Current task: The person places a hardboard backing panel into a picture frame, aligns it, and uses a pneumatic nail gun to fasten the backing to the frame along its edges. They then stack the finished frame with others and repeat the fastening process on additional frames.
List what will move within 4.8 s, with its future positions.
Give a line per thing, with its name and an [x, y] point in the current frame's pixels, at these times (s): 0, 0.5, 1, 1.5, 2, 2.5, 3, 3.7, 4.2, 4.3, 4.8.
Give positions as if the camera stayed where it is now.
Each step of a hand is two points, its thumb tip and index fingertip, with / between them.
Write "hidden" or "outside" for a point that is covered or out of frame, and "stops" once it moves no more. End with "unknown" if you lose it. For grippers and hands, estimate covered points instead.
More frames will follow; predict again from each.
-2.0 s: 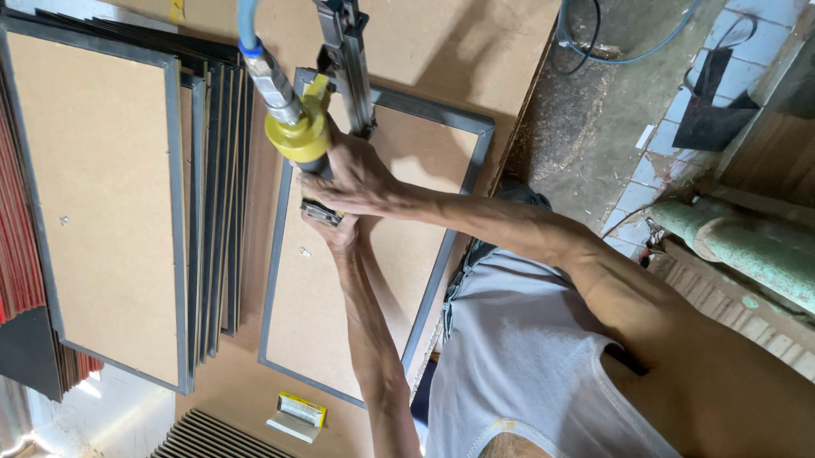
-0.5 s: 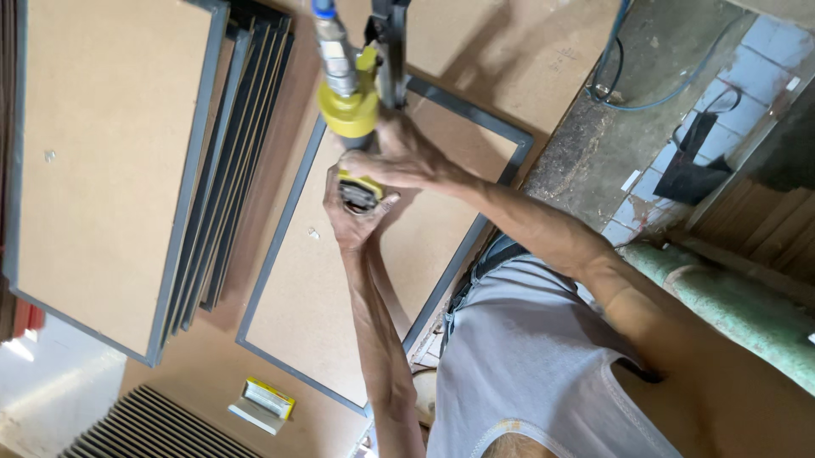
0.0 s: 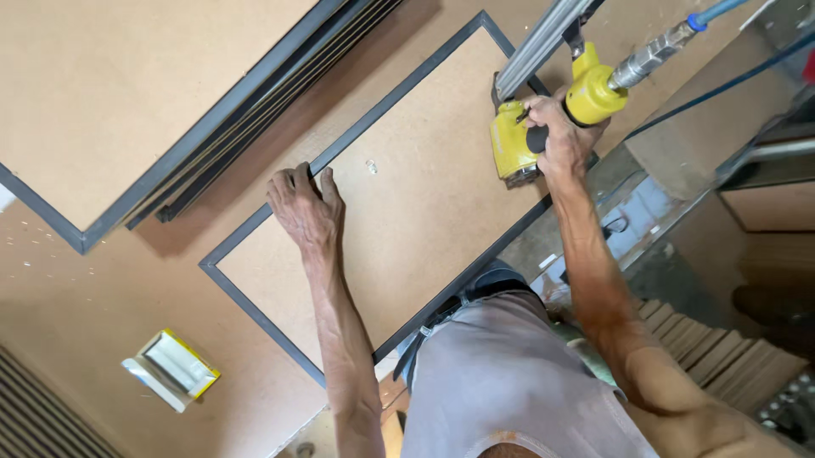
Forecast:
yellow pneumatic nail gun: [548, 108] [549, 39] [532, 39] [547, 28] [546, 31] [462, 107] [453, 107] [366, 167] [344, 173] [344, 174] [330, 167]
black-edged picture frame with hardboard backing: [401, 204] [409, 206] [405, 209] [403, 209] [402, 210] [396, 220] [400, 220] [380, 228] [369, 230] [371, 229] [356, 239]
left hand: [329, 173]/[307, 169] [346, 167]/[320, 174] [351, 164]/[325, 172] [355, 164]/[329, 172] [355, 164]/[330, 171] [358, 159]/[330, 161] [357, 157]/[331, 156] [287, 200]/[264, 199] [294, 193]/[273, 189] [295, 192]/[275, 188] [303, 262]/[244, 265]
right hand: [538, 105]/[556, 95] [548, 35]/[552, 23] [531, 40]/[534, 24] [555, 30]/[558, 11] [554, 33]/[556, 11] [473, 115]/[476, 96] [463, 114]/[466, 91] [379, 176]/[374, 156] [352, 178]/[346, 154] [352, 178]/[347, 155] [357, 181]/[341, 169]

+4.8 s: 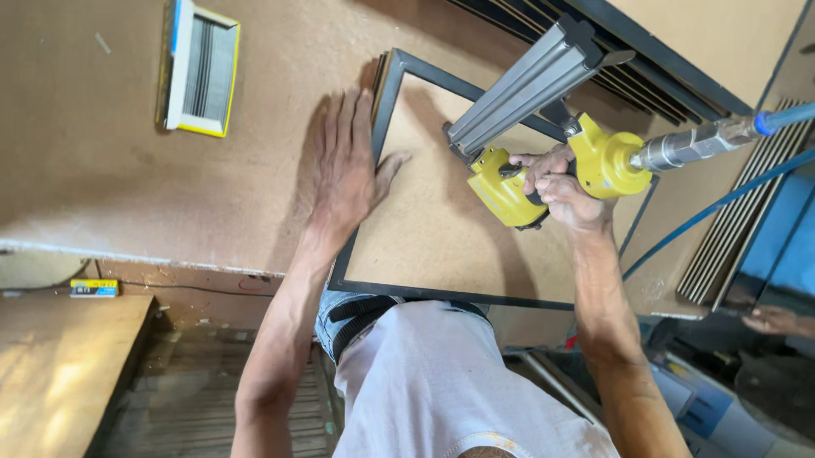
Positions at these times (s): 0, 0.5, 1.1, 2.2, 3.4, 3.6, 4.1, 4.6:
yellow pneumatic nail gun: [550, 153] [523, 95] [488, 197] [535, 290] [560, 308] [568, 308] [582, 308] [639, 319]
black-edged picture frame with hardboard backing: [484, 204] [477, 195] [460, 200] [474, 202] [475, 216] [483, 214] [489, 215] [538, 227]
left hand: [408, 157]/[371, 96] [371, 249]/[345, 209] [372, 240]/[349, 202] [409, 297]/[400, 222] [438, 288]/[442, 238] [451, 297]/[462, 244] [453, 290]/[462, 244] [489, 288]/[506, 259]
right hand: [547, 182]/[558, 165] [522, 127]/[527, 121] [494, 231]/[512, 230] [546, 316]/[553, 298] [585, 340]/[586, 322] [592, 340]/[593, 323] [607, 352]/[610, 326] [659, 351]/[667, 334]

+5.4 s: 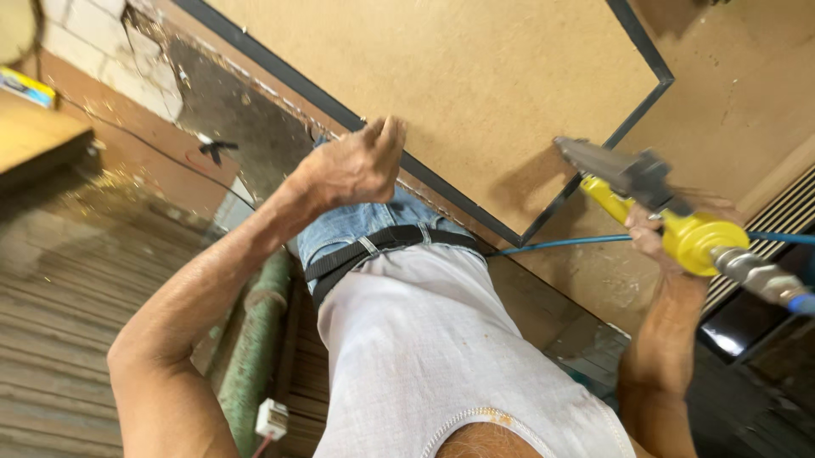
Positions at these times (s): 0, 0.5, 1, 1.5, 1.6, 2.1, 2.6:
yellow pneumatic nail gun: [649, 210] [597, 234] [602, 236] [636, 269] [639, 270] [645, 282] [629, 281]
black-edged picture frame with hardboard backing: [446, 57] outside outside hidden hidden outside outside
left hand: [378, 146]/[385, 133] [473, 42]/[474, 39] outside unknown
right hand: [639, 232]/[648, 229] [602, 242]/[592, 248] [600, 241]/[619, 245] [632, 267]/[641, 273] [642, 264]/[642, 268] [651, 279]/[644, 283] [623, 273]/[621, 279]

